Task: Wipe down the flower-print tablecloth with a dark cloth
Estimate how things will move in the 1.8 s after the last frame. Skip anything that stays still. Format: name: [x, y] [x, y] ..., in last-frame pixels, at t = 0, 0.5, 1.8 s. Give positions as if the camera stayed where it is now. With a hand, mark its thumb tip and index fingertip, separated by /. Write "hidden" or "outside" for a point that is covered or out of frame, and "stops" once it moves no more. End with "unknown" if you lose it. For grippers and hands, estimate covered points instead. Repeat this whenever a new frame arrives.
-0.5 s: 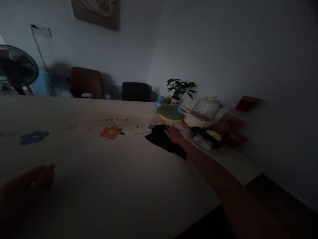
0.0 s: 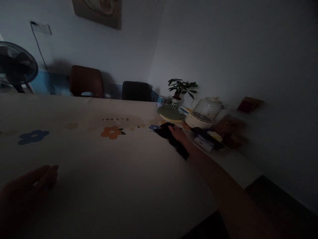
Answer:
dark wiping cloth: [155, 140] [143, 142] [8, 148]

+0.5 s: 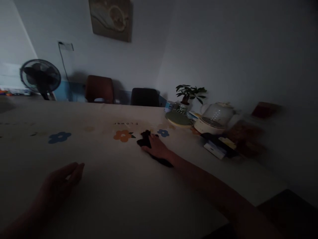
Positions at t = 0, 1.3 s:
dark wiping cloth: [152, 146] [40, 146]
left hand: [84, 165]/[73, 180] [62, 164]/[62, 176]
right hand: [141, 147]/[146, 138] [24, 147]/[32, 142]

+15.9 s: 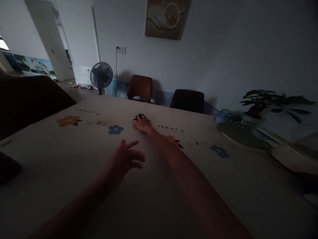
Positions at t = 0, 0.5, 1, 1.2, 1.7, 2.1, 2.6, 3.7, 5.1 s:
dark wiping cloth: [140, 119] [136, 130] [130, 150] [151, 154] [204, 137] [187, 122] [114, 112] [140, 186] [207, 127]
left hand: [125, 138]/[138, 142] [111, 131]/[134, 131] [115, 134]/[138, 135] [116, 135]/[139, 136] [148, 187]/[152, 169] [152, 195]/[153, 174] [153, 186]/[159, 168] [134, 165]/[130, 177] unknown

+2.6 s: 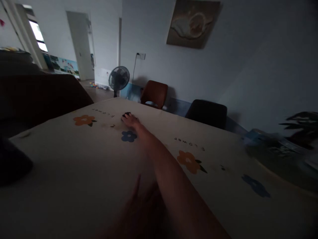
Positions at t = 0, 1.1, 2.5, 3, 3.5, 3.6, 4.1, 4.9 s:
dark wiping cloth: [128, 116] [152, 217] [232, 148] [173, 123] [126, 130] [128, 130] [212, 151] [189, 178]
left hand: [170, 222]/[177, 197] [156, 198]/[147, 211] unknown
right hand: [121, 119]/[122, 118] [157, 233]/[145, 208] [224, 145]/[233, 147] [168, 123]/[170, 123] [122, 133]/[123, 126] [128, 133]/[128, 127] [209, 154]/[212, 150] [190, 190]/[184, 174]

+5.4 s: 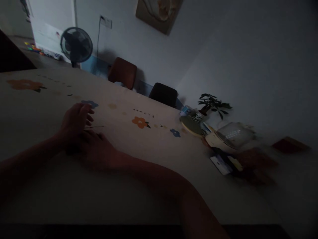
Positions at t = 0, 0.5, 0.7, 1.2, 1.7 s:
dark wiping cloth: [77, 147] [154, 154] [182, 159] [170, 162] [117, 168]
left hand: [89, 106]/[92, 110] [93, 110]/[95, 114] [93, 111]/[95, 115] [99, 114]/[102, 117] [124, 153]/[127, 142]
right hand: [70, 154]/[71, 140] [157, 165]/[154, 152] [186, 168]/[184, 158] [168, 174]/[167, 160] unknown

